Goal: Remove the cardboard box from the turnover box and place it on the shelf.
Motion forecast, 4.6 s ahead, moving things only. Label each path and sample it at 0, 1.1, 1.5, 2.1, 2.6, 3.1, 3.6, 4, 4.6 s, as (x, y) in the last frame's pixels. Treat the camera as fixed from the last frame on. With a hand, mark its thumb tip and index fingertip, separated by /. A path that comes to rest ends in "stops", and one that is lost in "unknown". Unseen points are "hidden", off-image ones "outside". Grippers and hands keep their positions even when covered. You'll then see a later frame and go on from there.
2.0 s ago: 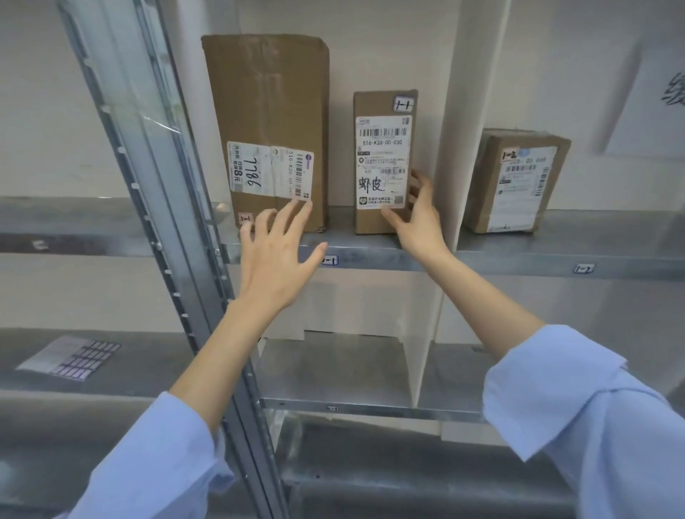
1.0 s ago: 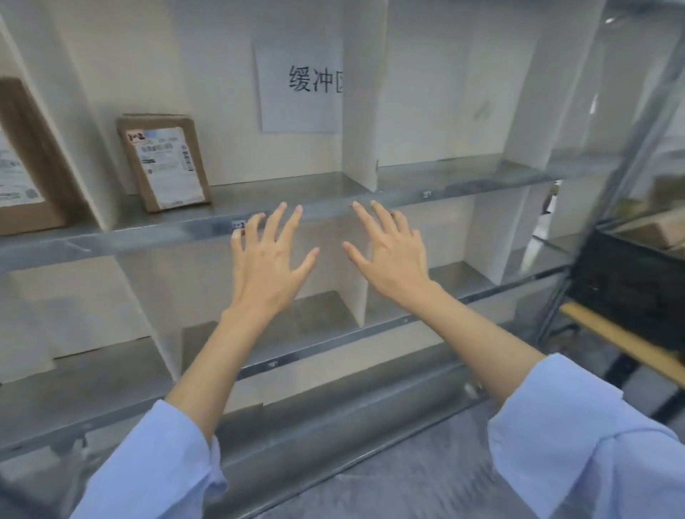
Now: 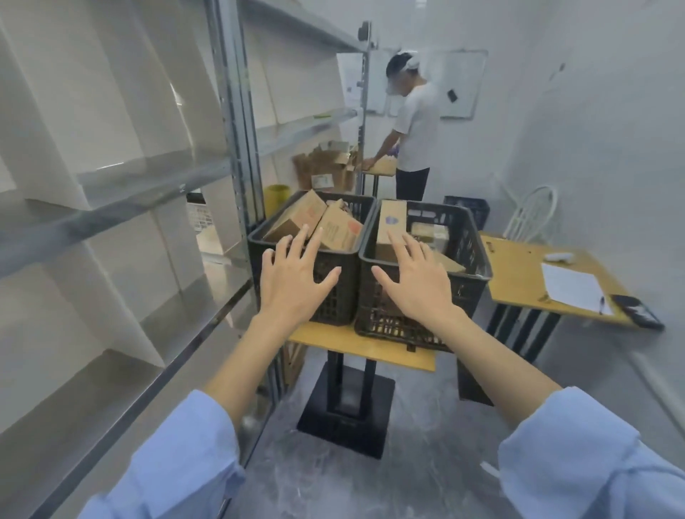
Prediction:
tall cardboard box with blue logo, labeled 2-1: (392, 227) (398, 216) (394, 219) (401, 199) (373, 181) (299, 197) (242, 214) (209, 231) (121, 300)
left hand: (336, 265)/(317, 227) (398, 240)/(384, 215) (391, 246)/(382, 220) (404, 223)/(389, 199) (375, 202)/(356, 179) (318, 217)/(286, 194) (269, 237)/(236, 222) (238, 259)/(194, 232) (179, 323)/(72, 317)
right hand: (376, 264)/(392, 227) (400, 241)/(412, 217) (393, 249)/(407, 220) (399, 225)/(409, 204) (377, 204)/(385, 179) (318, 216)/(315, 189) (265, 234)/(258, 206) (233, 261)/(223, 211) (180, 339)/(137, 267)

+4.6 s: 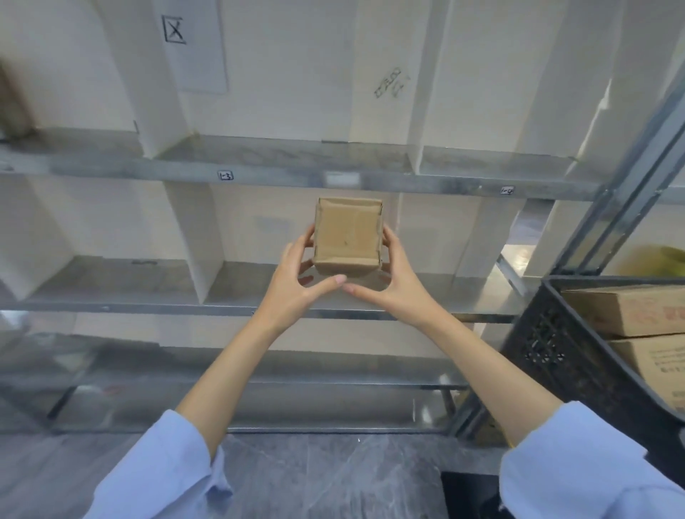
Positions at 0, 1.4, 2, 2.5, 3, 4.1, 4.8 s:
tall cardboard box with blue logo, labeled 2-1: (348, 235) (175, 262) outside outside outside outside outside
left hand: (345, 274)/(319, 225) (218, 367)/(144, 314) outside outside outside outside outside
right hand: (342, 285)/(374, 222) (233, 371)/(229, 268) outside outside outside outside outside

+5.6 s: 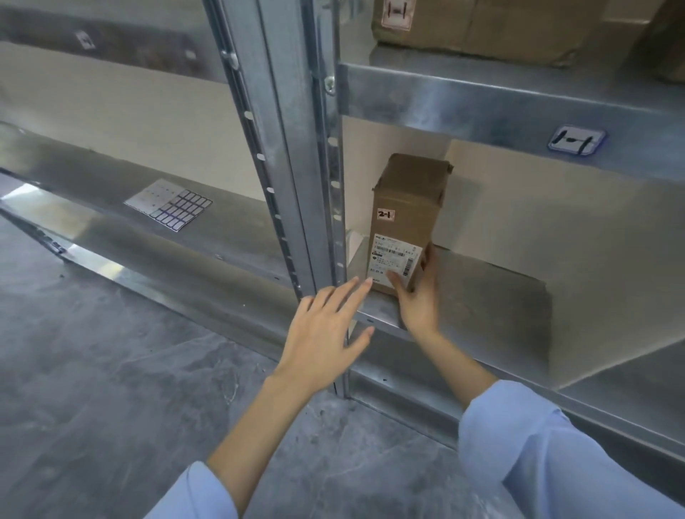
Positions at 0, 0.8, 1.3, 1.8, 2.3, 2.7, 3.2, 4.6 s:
tall cardboard box with blue logo, labeled 2-1: (405, 225) (364, 223) stops
left hand: (371, 321)/(366, 274) (577, 437)/(545, 350) unknown
right hand: (389, 270)/(427, 242) (542, 408)/(584, 349) unknown

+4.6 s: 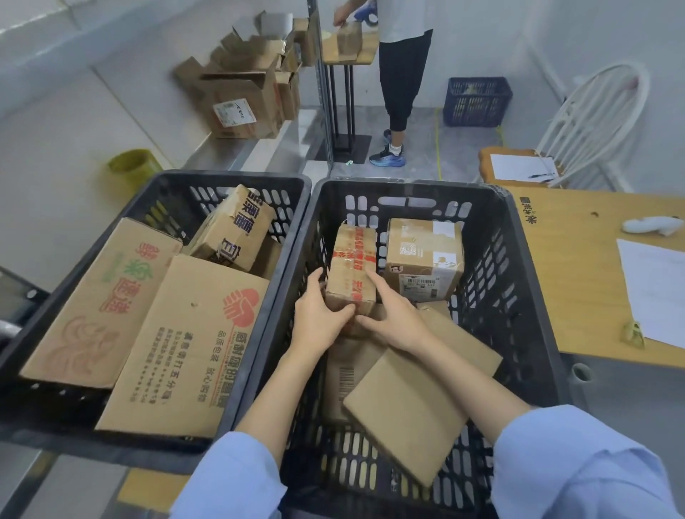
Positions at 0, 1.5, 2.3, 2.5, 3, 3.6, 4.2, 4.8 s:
small cardboard box with red-printed tape, labeled 2-2: (352, 269) (327, 319) (160, 493) outside outside hidden hidden hidden
left hand: (353, 304)/(321, 264) (357, 405)/(281, 336) outside outside unknown
right hand: (354, 316)/(368, 265) (377, 394)/(377, 291) outside/(211, 396) outside/(125, 470) outside unknown

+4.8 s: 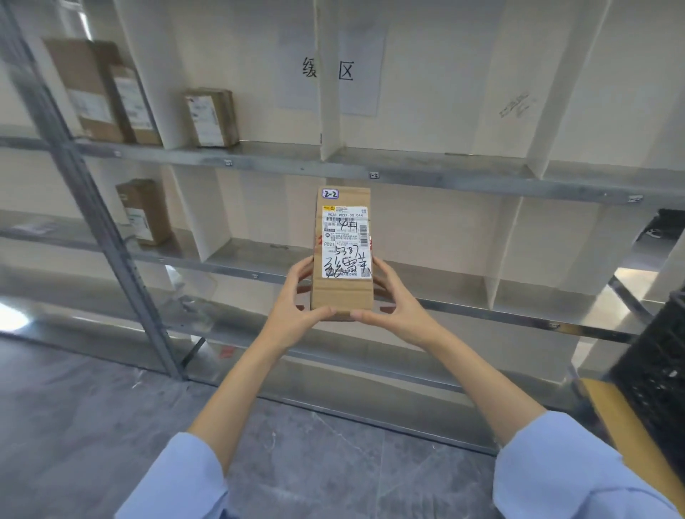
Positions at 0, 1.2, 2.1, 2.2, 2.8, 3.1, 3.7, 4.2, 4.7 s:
small cardboard box with red-printed tape, labeled 2-2: (345, 253) (213, 216) (226, 206) (227, 208) (232, 216) (230, 218) (230, 218) hidden hidden
left hand: (341, 306)/(317, 256) (215, 242)/(190, 212) (208, 233)/(205, 216) (210, 234)/(209, 219) (214, 238)/(216, 224) (221, 239)/(223, 224) (304, 262)/(309, 241) (469, 312)/(484, 283) outside
right hand: (349, 313)/(370, 253) (218, 244)/(231, 214) (227, 232)/(246, 211) (229, 233)/(247, 214) (231, 242)/(252, 227) (239, 240)/(260, 227) (317, 258)/(337, 246) (497, 325)/(537, 315) outside

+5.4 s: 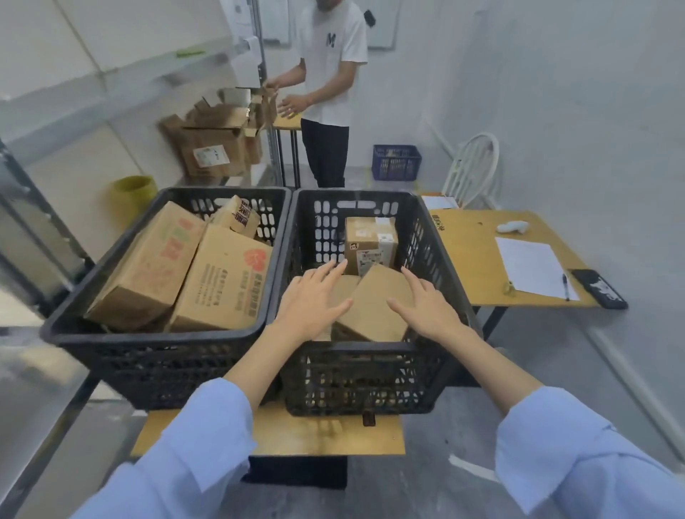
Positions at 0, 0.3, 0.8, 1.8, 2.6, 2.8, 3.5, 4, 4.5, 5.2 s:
wide plain cardboard box with white shipping label: (377, 305) (380, 303) (364, 297) (365, 269) (360, 253) (336, 249) (177, 317) outside hidden hidden
left hand: (353, 294)/(344, 254) (357, 313)/(354, 271) (357, 323)/(345, 276) (355, 305)/(335, 254) (347, 298)/(314, 241) (327, 298)/(278, 229) (178, 398)/(28, 355) unknown
right hand: (387, 296)/(402, 265) (390, 311)/(407, 279) (378, 308)/(389, 271) (374, 300)/(394, 250) (372, 282)/(408, 231) (347, 279)/(380, 223) (224, 328)/(230, 270) outside unknown

